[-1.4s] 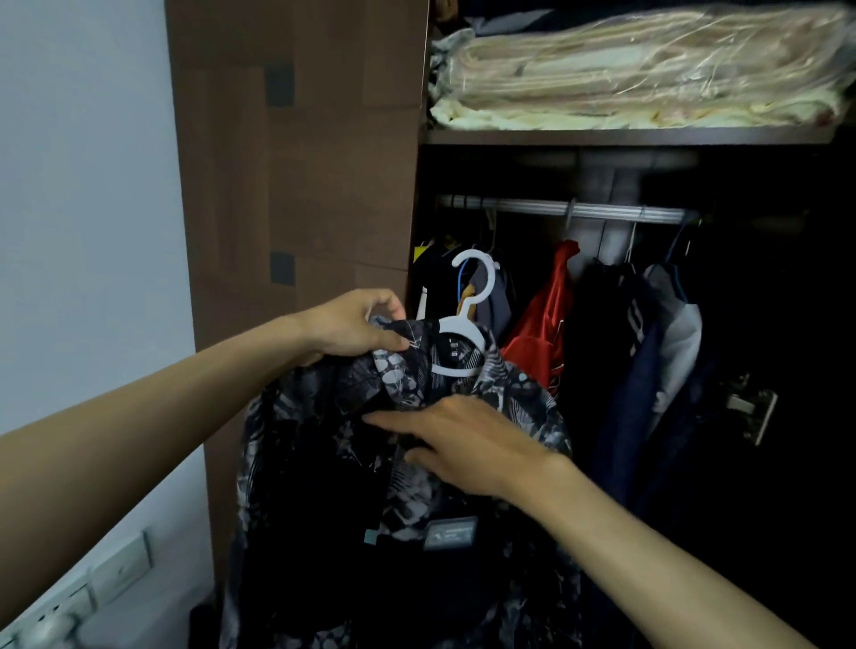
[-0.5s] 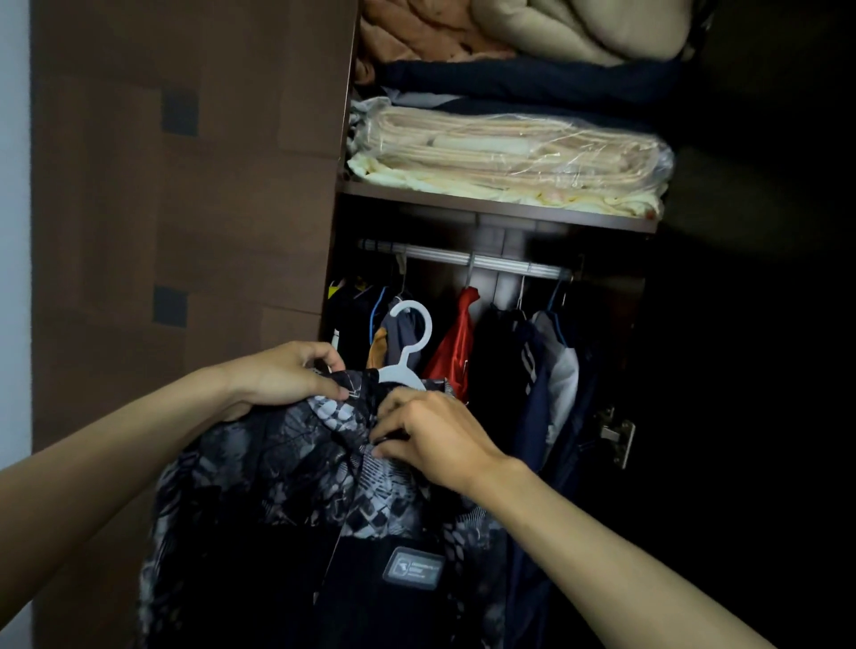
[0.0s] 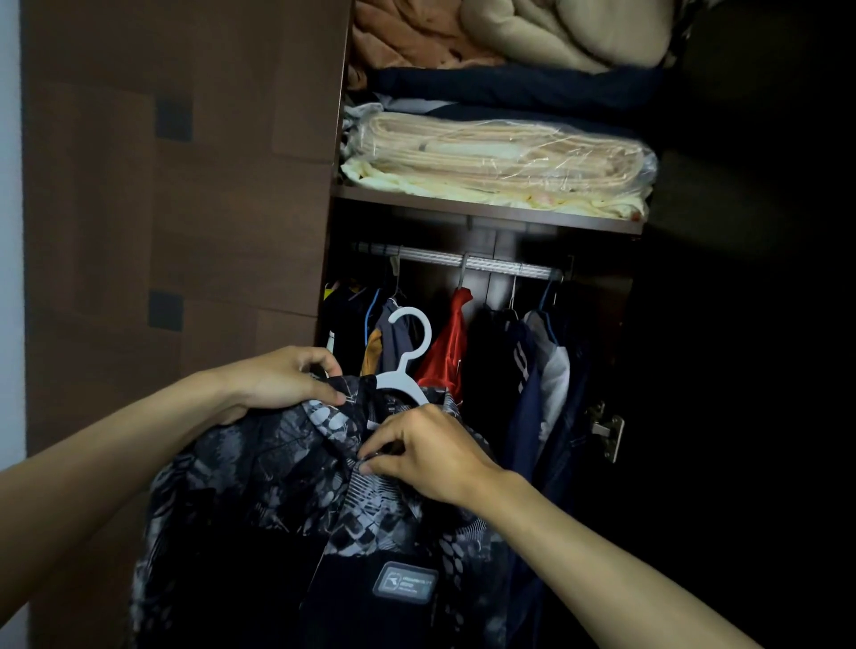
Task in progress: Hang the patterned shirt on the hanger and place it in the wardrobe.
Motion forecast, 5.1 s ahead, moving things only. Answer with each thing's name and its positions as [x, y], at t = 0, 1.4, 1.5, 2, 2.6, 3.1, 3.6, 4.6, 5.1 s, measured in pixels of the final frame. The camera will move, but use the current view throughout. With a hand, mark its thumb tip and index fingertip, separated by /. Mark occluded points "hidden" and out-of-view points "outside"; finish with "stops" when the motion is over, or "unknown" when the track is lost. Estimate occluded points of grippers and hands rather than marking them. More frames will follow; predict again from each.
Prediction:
black and grey patterned shirt: [321, 535] [360, 563] [366, 561] [359, 555] [375, 580] [357, 568] [376, 569] [454, 584] [483, 506]
white plastic hanger: [399, 381] [420, 382] [428, 385] [410, 420] [386, 439] [398, 392] [404, 388] [495, 392] [532, 365]
shiny red jacket: [444, 359] [444, 359] [444, 359] [444, 359] [444, 359] [444, 359] [444, 359] [444, 359] [425, 436]
left hand: [347, 396]/[343, 382] [368, 392]/[364, 387] [369, 392]/[366, 386] [344, 395]/[353, 387] [350, 376]/[324, 387] [344, 367]/[323, 377] [354, 393]/[373, 383] [451, 397]/[450, 406] [467, 355]/[440, 353]
right hand: [356, 466]/[357, 452] [422, 390]/[440, 384] [439, 361]/[446, 369] [427, 364]/[438, 375] [391, 367]/[396, 410] [413, 320]/[436, 357] [403, 311]/[424, 344] [535, 504]/[512, 489] unknown

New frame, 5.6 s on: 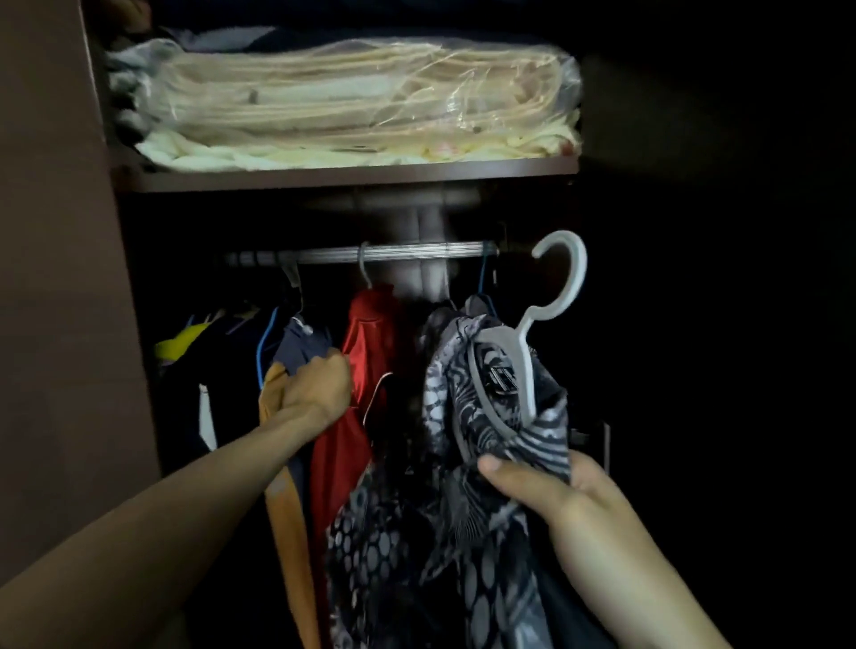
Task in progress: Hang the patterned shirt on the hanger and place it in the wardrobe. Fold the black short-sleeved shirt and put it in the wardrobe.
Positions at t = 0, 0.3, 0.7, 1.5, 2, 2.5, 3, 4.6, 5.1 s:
black and grey patterned shirt: [455, 522] [389, 488] [392, 461] [365, 555] hidden hidden hidden hidden hidden
white plastic hanger: [514, 341] [397, 307] [385, 309] hidden hidden hidden hidden hidden hidden
shiny red jacket: [348, 435] [307, 427] [325, 423] [268, 513] hidden hidden hidden hidden hidden
left hand: [336, 365]/[331, 370] [288, 356]/[277, 377] [302, 362]/[286, 379] outside unknown
right hand: [468, 477]/[461, 459] [371, 366]/[371, 379] [376, 344]/[393, 340] outside unknown

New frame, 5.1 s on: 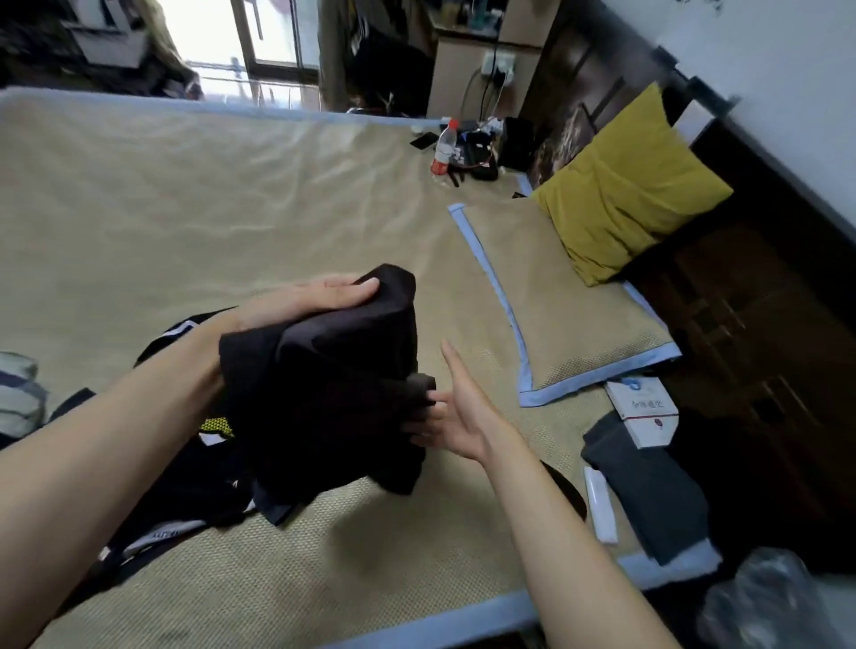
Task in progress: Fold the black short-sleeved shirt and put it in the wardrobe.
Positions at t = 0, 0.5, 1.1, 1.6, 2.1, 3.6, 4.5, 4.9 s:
black Astralis short-sleeved jersey: [334, 395] [345, 500] [334, 476] [304, 437] [279, 463] [348, 335] [499, 318] [472, 483]
right hand: [433, 338]/[408, 393] [359, 426]/[348, 411] [352, 475]/[375, 474] [365, 401]/[359, 391] [348, 363]/[324, 356] [484, 288]/[470, 303] [654, 182]/[659, 199] [764, 441]/[787, 462]

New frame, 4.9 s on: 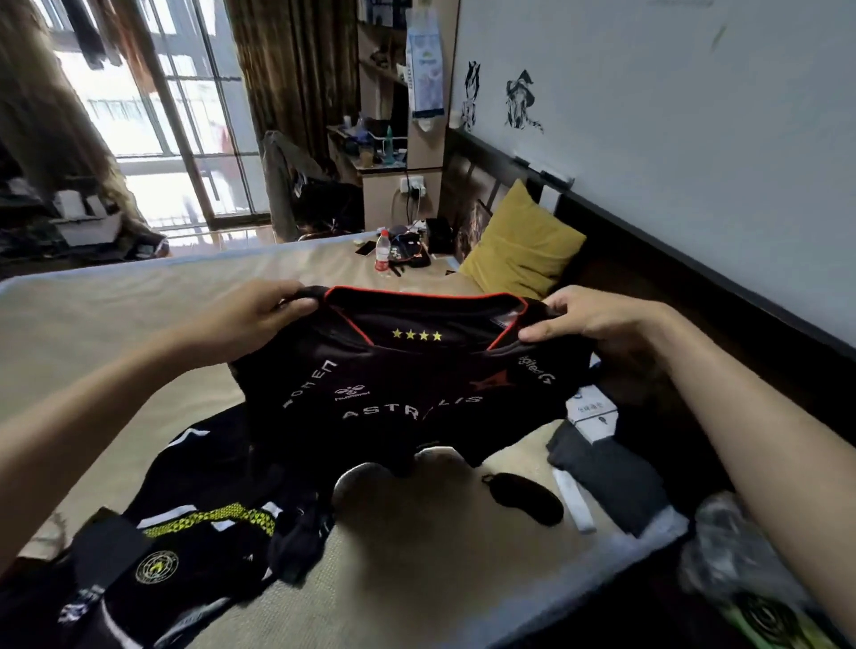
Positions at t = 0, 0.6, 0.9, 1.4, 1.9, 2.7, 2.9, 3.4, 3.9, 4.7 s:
black Astralis short-sleeved jersey: [408, 415] [413, 531] [405, 504] [392, 518] [388, 488] [391, 486] [389, 490] [383, 491] [369, 492] [373, 499]
left hand: [319, 303]/[321, 323] [356, 380]/[348, 396] [347, 418]/[345, 427] [329, 423]/[326, 432] [319, 407]/[315, 415] [389, 387]/[388, 394] [384, 389]/[382, 396] [310, 444]/[292, 453] [255, 438]/[254, 450] [246, 491]/[241, 503]
right hand: [523, 339]/[535, 346] [482, 401]/[485, 404] [429, 418]/[438, 426] [407, 412]/[408, 415] [420, 416]/[429, 421] [482, 404]/[489, 410] [484, 408]/[489, 402] [365, 435]/[364, 431] [292, 462]/[309, 470] [293, 501]/[292, 498]

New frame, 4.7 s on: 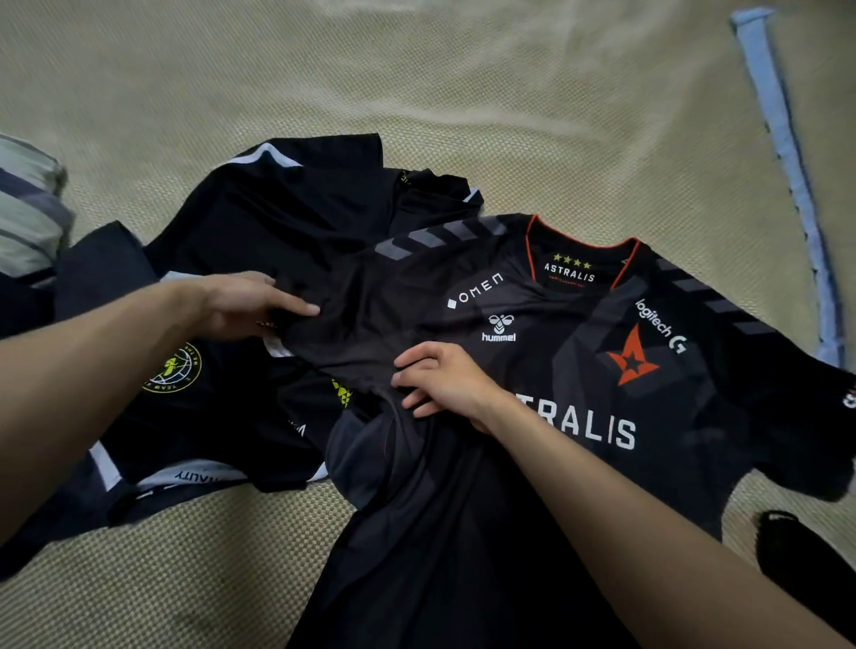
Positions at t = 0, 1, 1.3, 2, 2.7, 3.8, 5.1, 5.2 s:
black Astralis short-sleeved jersey: [542, 462] [541, 486] [543, 492] [552, 512] [687, 561] [642, 479] [653, 506] [650, 515]
left hand: [320, 321]/[314, 325] [371, 528]/[353, 532] [336, 528]/[325, 542] [314, 403]/[309, 412] [654, 354]/[685, 320] [623, 284]/[607, 283] [682, 577]/[642, 532] [630, 639]/[583, 574]
right hand: [396, 380]/[395, 369] [689, 610]/[738, 620] [709, 612]/[716, 627] [663, 560]/[677, 543] [671, 406]/[623, 379] [805, 436]/[809, 432] [832, 474]/outside [853, 486]/outside

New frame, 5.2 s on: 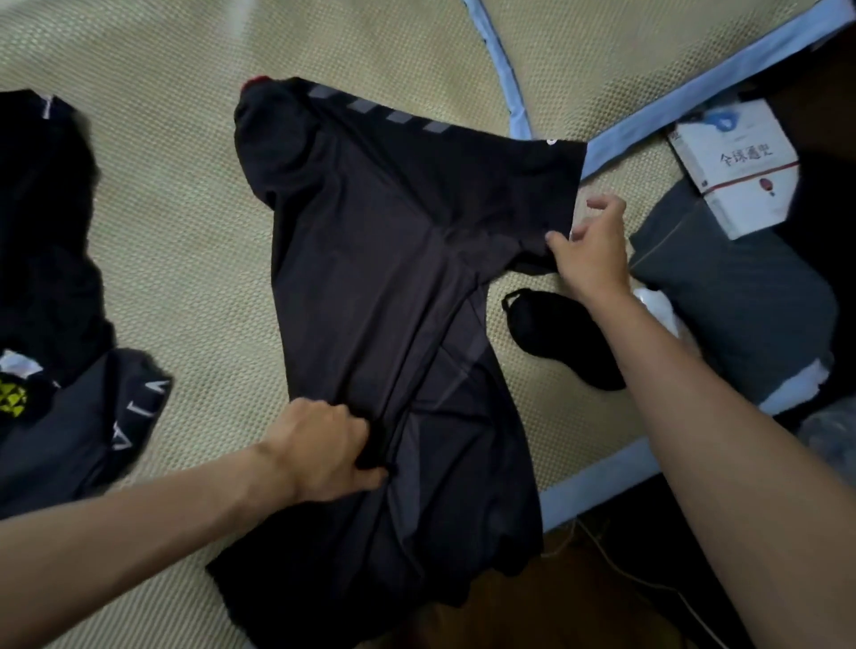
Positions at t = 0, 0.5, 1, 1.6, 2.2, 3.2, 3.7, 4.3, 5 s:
black Astralis short-sleeved jersey: [395, 355] [379, 388] [398, 363] [404, 347] [394, 330] [388, 318] [339, 213] [387, 349] [392, 359]
left hand: [393, 470]/[356, 438] outside/[480, 606] [460, 599]/[440, 555] [433, 241]/[420, 195] [451, 193]/[434, 147] [303, 109]/[298, 119] outside [313, 469]/[327, 467] [348, 559]/[340, 501]
right hand: [552, 236]/[588, 206] [470, 427]/[448, 449] [507, 471]/[519, 482] [493, 368]/[511, 389] [492, 202]/[499, 209] [408, 164]/[414, 168] [391, 20]/outside [500, 383]/[485, 365] [496, 420]/[480, 409]

